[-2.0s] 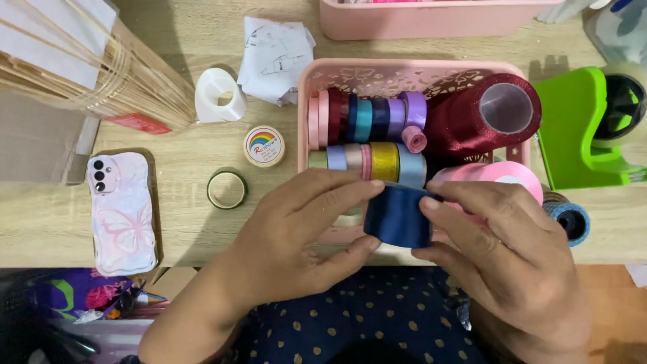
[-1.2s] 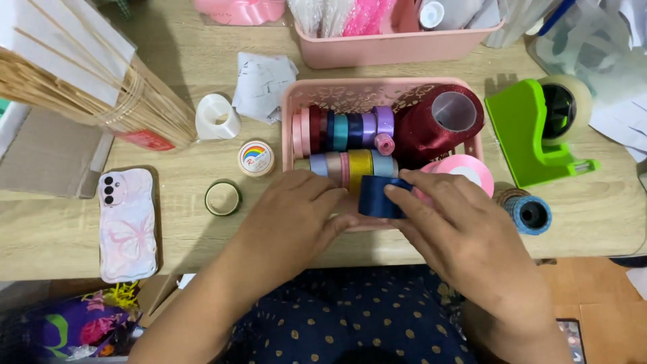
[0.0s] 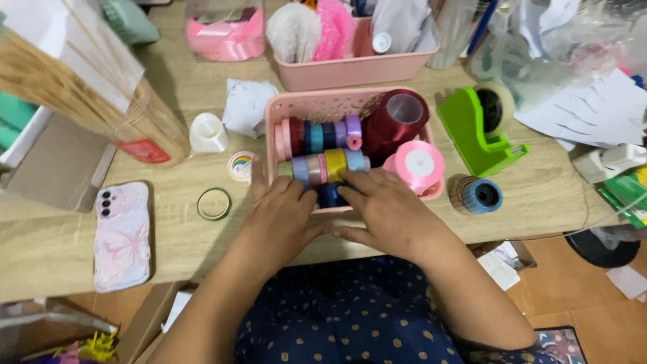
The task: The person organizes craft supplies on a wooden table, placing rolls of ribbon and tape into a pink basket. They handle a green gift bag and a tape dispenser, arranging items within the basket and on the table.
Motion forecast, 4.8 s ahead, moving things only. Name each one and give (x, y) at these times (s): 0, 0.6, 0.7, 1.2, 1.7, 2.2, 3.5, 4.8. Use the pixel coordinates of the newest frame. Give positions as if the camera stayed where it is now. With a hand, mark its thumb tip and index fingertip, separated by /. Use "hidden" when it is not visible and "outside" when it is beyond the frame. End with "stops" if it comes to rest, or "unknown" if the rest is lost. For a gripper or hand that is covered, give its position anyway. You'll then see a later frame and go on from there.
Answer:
blue gingham ribbon roll: (483, 195) (483, 195) (483, 195) (483, 195) (483, 195) (473, 196) (367, 183) (304, 189)
left hand: (326, 234)/(311, 202) (254, 240)/(229, 180) (239, 244)/(216, 192) (233, 247)/(217, 207) (228, 231)/(230, 206) (229, 208)/(230, 189) (288, 167)/(295, 157) (316, 203)/(282, 203)
right hand: (335, 230)/(339, 189) outside (622, 103)/outside (536, 142)/(570, 66) (461, 217)/(487, 168) (460, 214)/(474, 174) (376, 203)/(369, 165) (317, 199)/(306, 174)

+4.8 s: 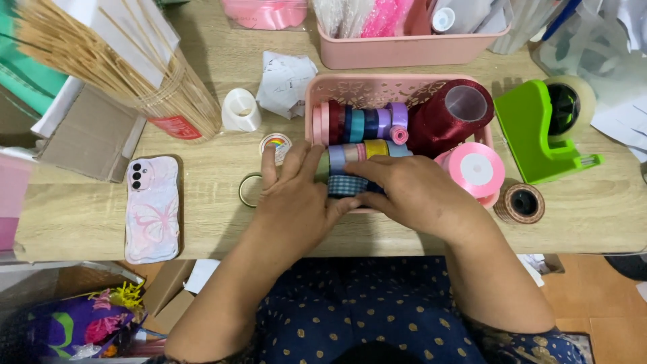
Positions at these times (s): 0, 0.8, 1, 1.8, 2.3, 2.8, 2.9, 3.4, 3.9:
brown gingham ribbon roll: (521, 203) (521, 203) (521, 203) (516, 206) (524, 201) (523, 203) (524, 205) (567, 189) (579, 192)
cream ribbon roll with rainbow label: (275, 147) (275, 147) (275, 147) (275, 147) (275, 147) (279, 153) (270, 147) (369, 129) (390, 119)
left hand: (358, 203)/(319, 196) (347, 185)/(336, 180) (346, 181)/(336, 175) (316, 172)/(320, 157) (276, 200)/(247, 153) (288, 166)/(271, 126) (285, 164)/(266, 118) (369, 152)/(371, 109) (383, 132)/(394, 104)
right hand: (360, 199)/(350, 170) (372, 204)/(362, 159) (370, 204)/(363, 166) (513, 224)/(531, 196) (503, 214)/(527, 192) (504, 217)/(534, 193) (505, 219)/(539, 192) (545, 210)/(614, 176) (555, 220)/(630, 186)

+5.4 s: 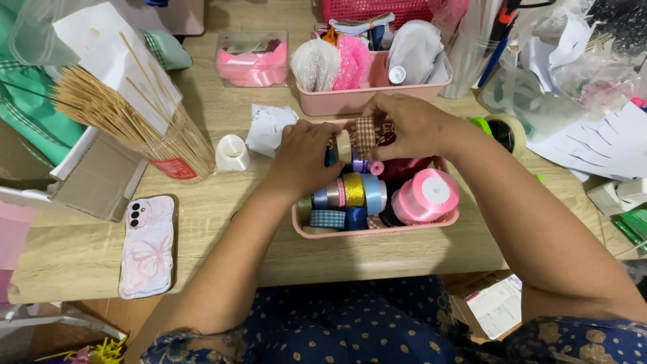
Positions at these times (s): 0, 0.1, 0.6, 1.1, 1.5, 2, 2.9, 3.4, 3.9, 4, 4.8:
green gingham ribbon roll: hidden hidden hidden hidden hidden hidden hidden hidden (461, 193) (485, 177) (333, 140)
left hand: (341, 171)/(339, 134) (341, 169)/(338, 134) (343, 168)/(341, 132) (347, 153)/(342, 122) (347, 163)/(348, 141) (339, 188)/(339, 171) (352, 208)/(352, 187) (354, 205)/(350, 186) (336, 199)/(337, 182) (341, 213)/(340, 192) (336, 156)/(329, 149)
right hand: (370, 165)/(369, 120) (368, 167)/(367, 123) (368, 164)/(364, 125) (420, 146)/(417, 105) (402, 175)/(392, 156) (386, 167)/(384, 176) (389, 168)/(394, 170) (460, 164)/(451, 156) (453, 212)/(457, 177) (472, 198)/(491, 159) (367, 254)/(370, 250)

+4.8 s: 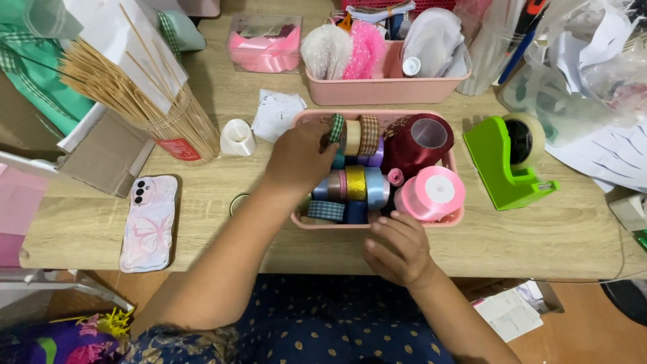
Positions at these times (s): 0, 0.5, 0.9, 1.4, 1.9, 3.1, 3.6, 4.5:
thin dark green tape roll: (240, 205) (240, 205) (239, 197) (238, 185) (324, 142) stops
white ribbon roll: (238, 138) (238, 138) (238, 138) (238, 138) (238, 138) (268, 159) (340, 195) (346, 203)
left hand: (338, 146)/(332, 139) (344, 149)/(336, 138) (269, 182)/(259, 170) (250, 205)/(234, 167) (331, 162)/(322, 125) (266, 176)/(266, 167) (345, 214)/(333, 212) (346, 207)/(336, 217)
right hand: (363, 249)/(365, 246) (364, 258)/(363, 256) (373, 252)/(377, 256) (366, 257)/(370, 258) (369, 261)/(371, 255) (381, 253)/(390, 258) (344, 215)/(349, 223) (365, 232)/(366, 242)

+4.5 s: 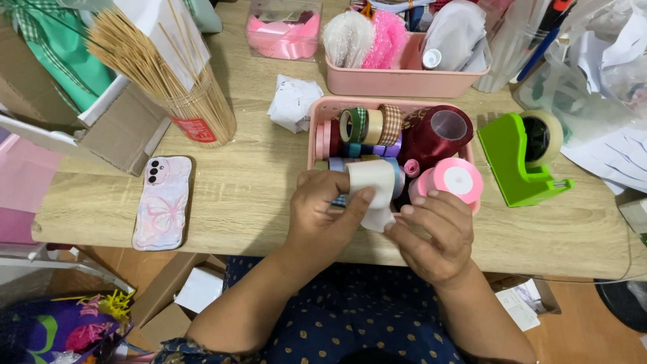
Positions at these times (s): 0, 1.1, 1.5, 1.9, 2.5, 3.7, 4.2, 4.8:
white ribbon roll: (371, 188) (390, 196) (362, 163) (329, 118) (471, 107) (462, 121) (452, 121) (457, 121)
left hand: (373, 191)/(361, 201) (377, 212)/(378, 203) (354, 178)/(358, 169) (319, 141)/(327, 141) (459, 111)/(455, 118) (439, 143)/(483, 83) (430, 138)/(463, 77) (432, 134)/(459, 80)
right hand: (388, 217)/(389, 227) (399, 219)/(415, 201) (422, 225)/(467, 184) (484, 218)/(503, 215) (461, 227)/(475, 229) (513, 199)/(565, 187) (448, 147)/(485, 93) (448, 148)/(482, 101)

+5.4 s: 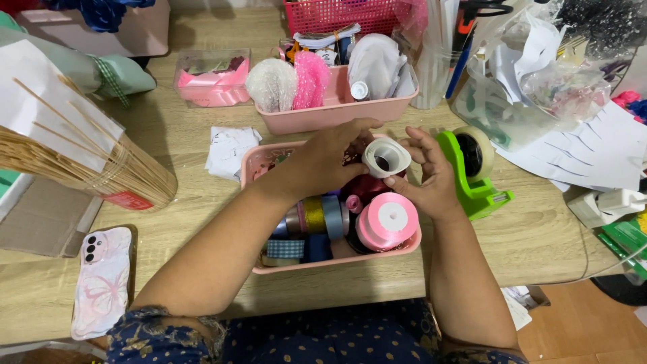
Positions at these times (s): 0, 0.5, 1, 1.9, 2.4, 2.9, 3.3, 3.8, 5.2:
left hand: (366, 172)/(382, 123) (367, 172)/(383, 130) (367, 170)/(385, 131) (370, 172)/(381, 151) (373, 173)/(376, 147) (373, 177)/(385, 146) (373, 175)/(383, 146) (385, 177)/(388, 132) (377, 181)/(389, 128)
right hand: (384, 183)/(410, 130) (382, 180)/(405, 140) (384, 178)/(408, 140) (386, 174)/(403, 142) (385, 174)/(405, 140) (385, 174)/(406, 148) (384, 172)/(404, 140) (387, 174)/(405, 136) (388, 175)/(412, 131)

